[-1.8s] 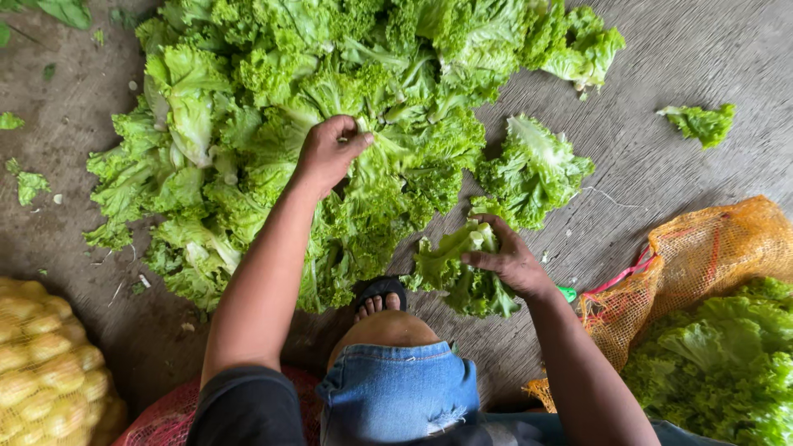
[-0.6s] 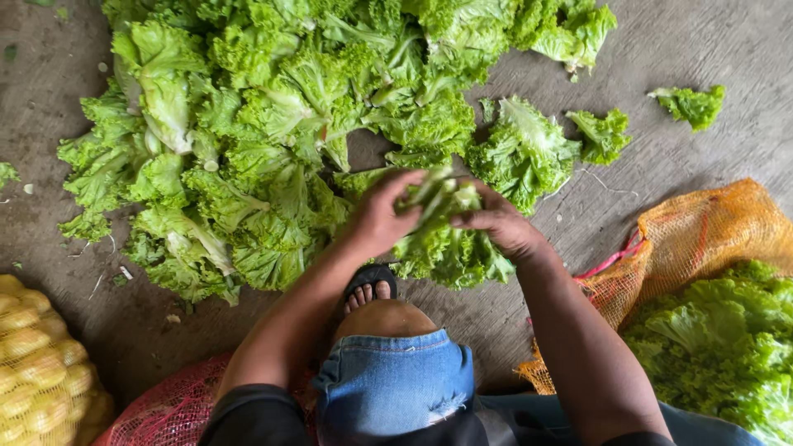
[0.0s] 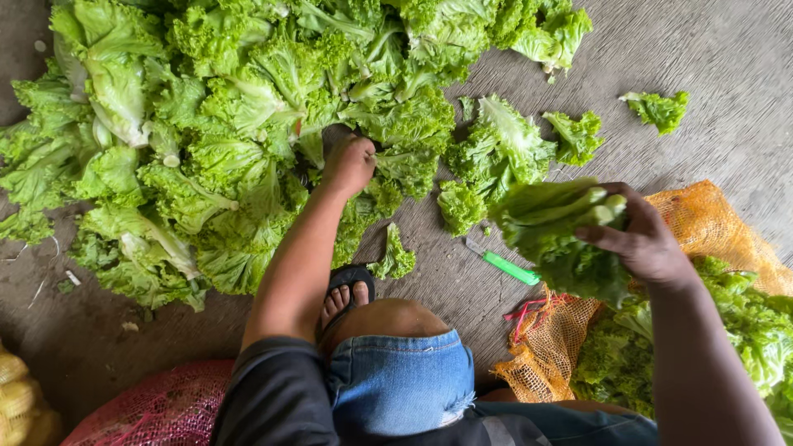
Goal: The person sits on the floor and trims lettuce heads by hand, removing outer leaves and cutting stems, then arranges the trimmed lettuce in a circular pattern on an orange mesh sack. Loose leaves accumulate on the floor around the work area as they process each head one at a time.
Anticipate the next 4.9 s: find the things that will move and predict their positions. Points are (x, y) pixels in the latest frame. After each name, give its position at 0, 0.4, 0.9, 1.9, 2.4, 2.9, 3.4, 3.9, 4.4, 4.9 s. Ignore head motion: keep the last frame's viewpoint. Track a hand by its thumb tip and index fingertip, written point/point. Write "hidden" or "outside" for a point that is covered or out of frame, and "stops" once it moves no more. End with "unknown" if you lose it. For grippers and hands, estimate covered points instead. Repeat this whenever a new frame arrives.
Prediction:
bunch of small lettuce heads: (564, 233) (553, 220) (597, 243) (546, 244) (524, 249) (474, 254) (512, 299) (557, 308) (570, 306) (746, 310)
small pale lettuce head: hidden hidden hidden (413, 119) (413, 119) (413, 119) (413, 119) (411, 127) (411, 126) (492, 167)
left hand: (369, 163)/(372, 159) (372, 169)/(373, 146) (383, 174)/(381, 158) (366, 187)/(349, 158) (373, 185)/(363, 169) (446, 223)/(448, 216) (445, 205)/(440, 204) (385, 159)/(376, 156) (383, 156)/(375, 150) (486, 129)/(503, 105)
right hand: (583, 234)/(588, 199) (568, 233)/(575, 184) (610, 252)/(619, 207) (556, 241)/(564, 193) (523, 254)/(532, 204) (470, 259)/(472, 199) (518, 301)/(512, 248) (562, 313)/(564, 257) (576, 314)/(583, 257) outside

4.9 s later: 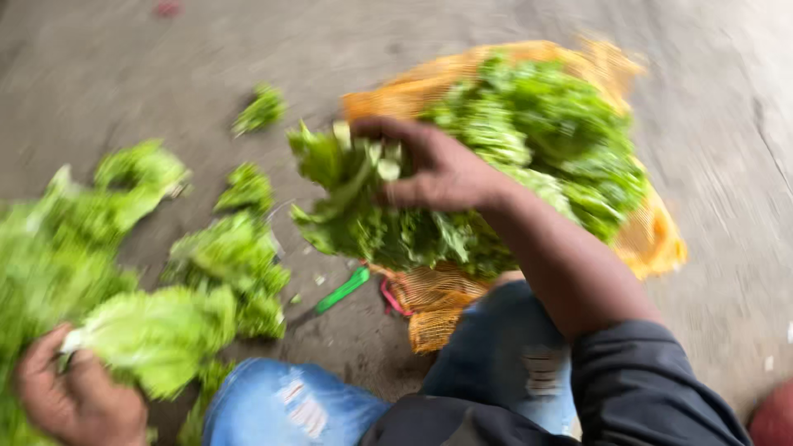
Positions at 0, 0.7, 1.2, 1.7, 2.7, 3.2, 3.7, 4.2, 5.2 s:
bunch of small lettuce heads: (365, 198) outside (525, 173) (540, 176) (521, 188) stops
small pale lettuce head: (155, 334) (504, 139) (438, 135) (495, 73) (530, 79) stops
large thick-stemmed lettuce head: outside outside outside outside outside outside outside outside (159, 382)
left hand: (88, 353)/(69, 333) (540, 97)/(544, 82) (460, 83)/(461, 70) (522, 105)/(543, 97) (504, 219)/(502, 186) (546, 216)/(545, 171) outside outside outside
right hand: (386, 197)/(364, 130) (690, 154)/(679, 119) (483, 170)/(506, 161) (486, 181)/(495, 161) (536, 169)/(546, 145) unknown

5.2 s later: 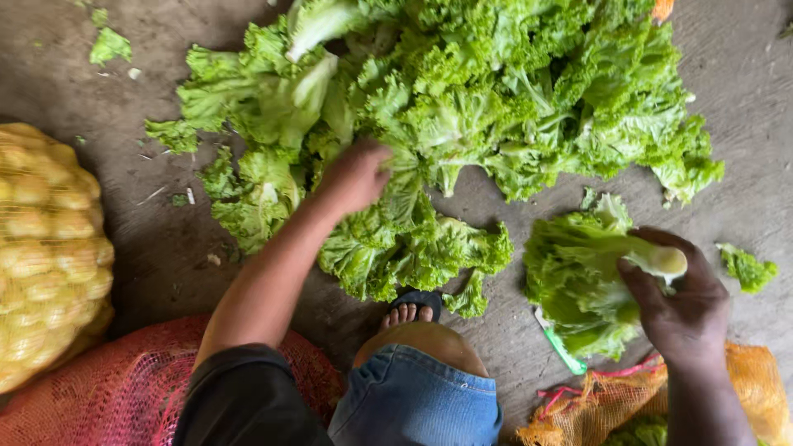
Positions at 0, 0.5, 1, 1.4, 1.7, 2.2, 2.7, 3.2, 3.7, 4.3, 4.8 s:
large thick-stemmed lettuce head: (592, 279) (549, 330) (519, 266) (508, 275) (536, 299) (781, 395) outside outside outside outside outside
slender frilly lettuce head: (415, 254) (415, 254) (416, 268) (430, 281) (445, 290) (516, 253) outside outside outside outside outside
left hand: (389, 169)/(393, 154) (428, 222)/(428, 219) (409, 247)/(401, 248) (407, 286)/(406, 272) (410, 282)/(413, 263) (500, 213)/(494, 188) outside outside outside outside outside
right hand: (624, 262)/(640, 236) (554, 307)/(571, 291) (459, 235)/(456, 215) (445, 252)/(444, 235) (516, 263)/(518, 244) outside outside outside outside outside outside

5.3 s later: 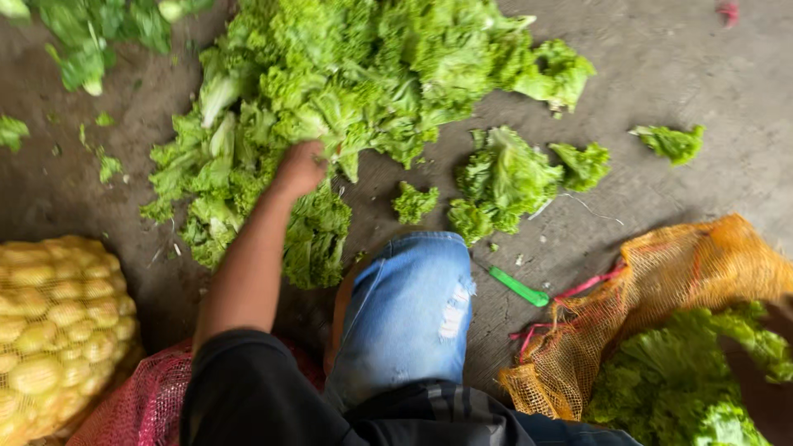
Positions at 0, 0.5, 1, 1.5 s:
leafy green lettuce head: (316, 235) (316, 235) (310, 227) (408, 158)
left hand: (328, 161)/(323, 142) (332, 228)/(332, 213) (311, 200)/(316, 191) (370, 144)/(378, 134)

